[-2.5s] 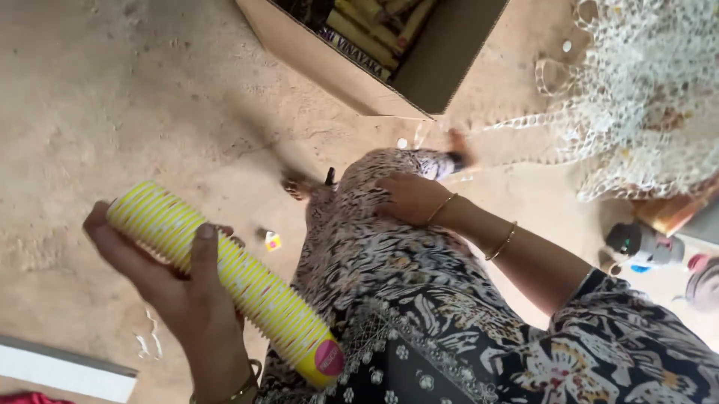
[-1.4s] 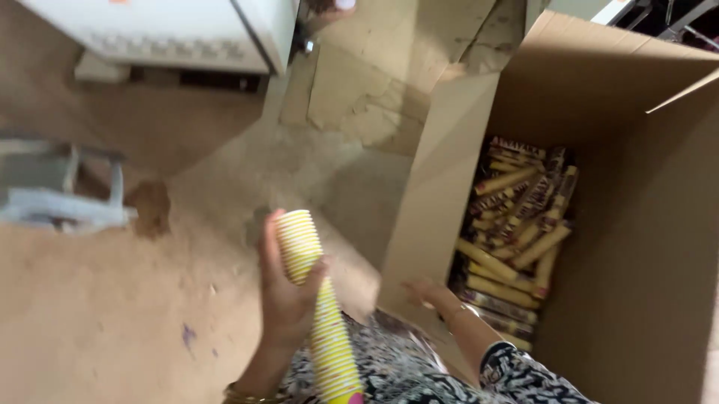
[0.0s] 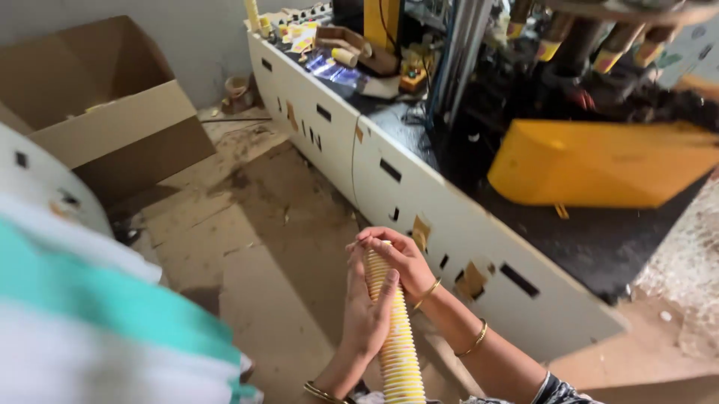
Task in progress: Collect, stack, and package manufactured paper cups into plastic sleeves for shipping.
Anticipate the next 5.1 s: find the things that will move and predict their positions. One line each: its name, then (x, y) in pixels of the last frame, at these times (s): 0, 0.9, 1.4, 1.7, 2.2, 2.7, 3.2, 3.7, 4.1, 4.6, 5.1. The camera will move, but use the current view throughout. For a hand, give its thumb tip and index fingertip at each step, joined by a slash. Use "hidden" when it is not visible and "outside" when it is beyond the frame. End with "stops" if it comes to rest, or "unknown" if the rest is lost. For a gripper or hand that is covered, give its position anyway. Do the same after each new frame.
long stack of yellow paper cups: (393, 331) (293, 54) (300, 9) (317, 10) (354, 25) (348, 15) (335, 8) (339, 12) (333, 12) (357, 25) (374, 30)
crumpled paper cup: hidden (369, 29) (369, 29) (369, 29) (382, 39) (323, 30) (322, 19) (320, 7) hidden hidden hidden
left hand: (391, 275)/(359, 241) (286, 145)/(293, 141) (294, 23)/(304, 24) (329, 14)/(336, 10) (376, 39)/(378, 39) (322, 24)/(326, 27) (327, 23)/(325, 27) (318, 10)/(322, 6) outside outside (415, 85)/(439, 76)
right hand: (374, 242)/(359, 239) (295, 18)/(293, 22) outside outside (391, 11)/(397, 15) (385, 4)/(389, 7) outside outside (373, 3)/(380, 6) (399, 18)/(405, 24) (415, 24)/(420, 29)

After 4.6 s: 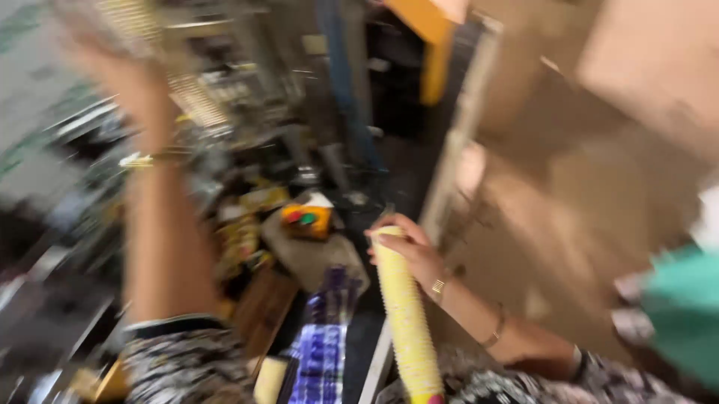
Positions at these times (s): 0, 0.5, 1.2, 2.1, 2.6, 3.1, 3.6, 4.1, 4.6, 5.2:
long stack of yellow paper cups: (409, 320) (410, 279) (436, 306) (384, 377) outside outside outside (314, 402) (314, 398) (319, 395)
medium stack of yellow paper cups: (135, 22) hidden hidden outside outside stops
left hand: (249, 78)/(203, 38) (484, 172)/(473, 142) (290, 203)/(274, 192) outside/(242, 371) outside outside outside outside outside outside
right hand: (381, 239)/(378, 230) (385, 208)/(382, 202) (408, 223)/(403, 216) (323, 301)/(318, 290) (303, 350)/(302, 328) (269, 377)/(255, 342) (260, 367)/(247, 341) (262, 357)/(250, 337) (263, 354)/(250, 330) (265, 351)/(252, 321)

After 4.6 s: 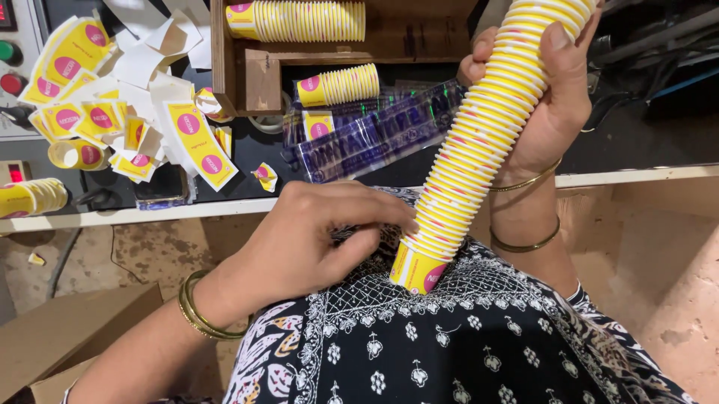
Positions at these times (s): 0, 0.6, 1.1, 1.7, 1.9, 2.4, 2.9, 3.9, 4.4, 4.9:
long stack of yellow paper cups: (486, 135) (492, 138) (490, 138) (494, 137) (493, 137) (493, 139) (494, 140) (509, 132) (519, 132) (516, 164)
left hand: (370, 234)/(406, 218) (393, 227)/(426, 196) (400, 227)/(427, 197) (409, 207)/(432, 187) (411, 202)/(439, 170) (410, 212)/(445, 167) (422, 195)/(452, 161) (443, 181)/(473, 137) (470, 131)/(503, 88) (455, 141)/(503, 101)
right hand: (562, 32)/outside (573, 33)/outside (569, 42)/(573, 14) (578, 35)/(578, 11) (573, 40)/(577, 17) (576, 39)/(581, 11) (577, 43)/(580, 16) (595, 34)/(592, 4) (613, 23)/outside (604, 42)/outside

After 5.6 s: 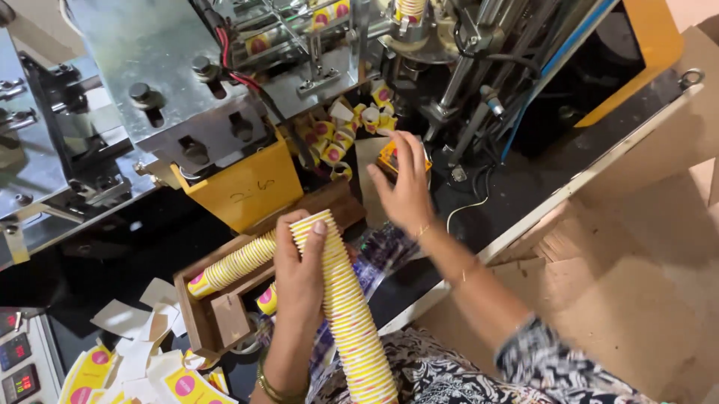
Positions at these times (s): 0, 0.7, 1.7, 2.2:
long stack of yellow paper cups: (347, 320) (371, 297) (373, 258) (333, 279)
left hand: (317, 223)/(314, 220) (354, 229)/(335, 219) (344, 311)/(339, 271) (332, 333)/(321, 303)
right hand: (373, 173)/(386, 136) (374, 217)/(363, 192) (402, 222)/(409, 213) (370, 224)/(377, 203)

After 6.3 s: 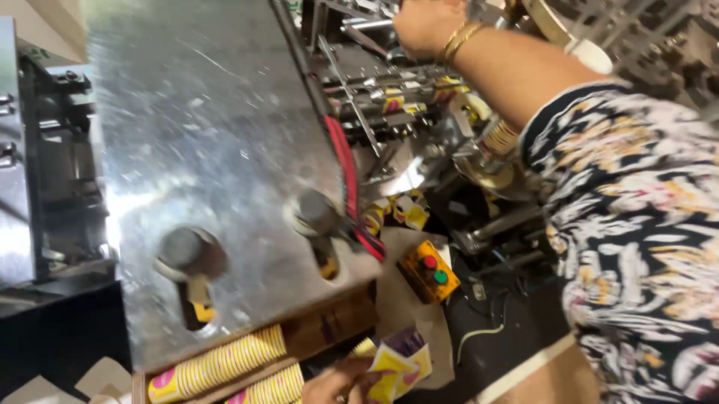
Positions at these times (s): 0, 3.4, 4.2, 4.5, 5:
bunch of flat yellow cup blanks: (399, 368) (400, 354) outside (337, 402) (382, 373)
left hand: (363, 376)/(372, 366) (375, 356)/(379, 344) outside/(318, 403) outside/(324, 400) (387, 403)/(384, 373)

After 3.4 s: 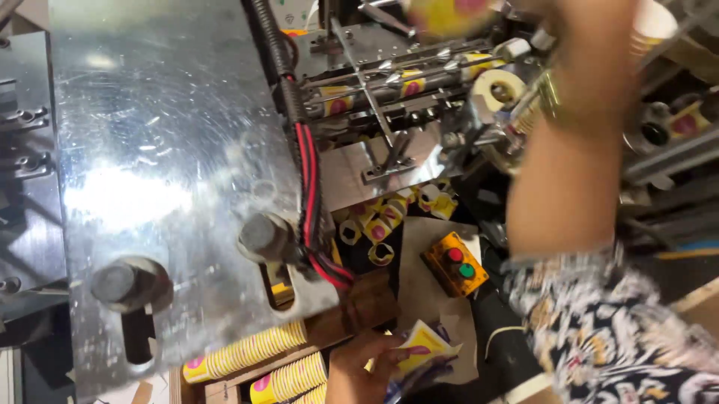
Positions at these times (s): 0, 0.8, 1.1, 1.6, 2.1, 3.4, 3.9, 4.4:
bunch of flat yellow cup blanks: (422, 350) (349, 403) (360, 397) (408, 366) (426, 363) (408, 376) (406, 369) (429, 390)
left hand: (397, 352)/(401, 340) outside/(341, 398) outside/(346, 395) (414, 397)/(409, 367) (415, 379)/(387, 333) (402, 360)/(403, 346) (386, 361)/(393, 342) (419, 402)/(419, 383)

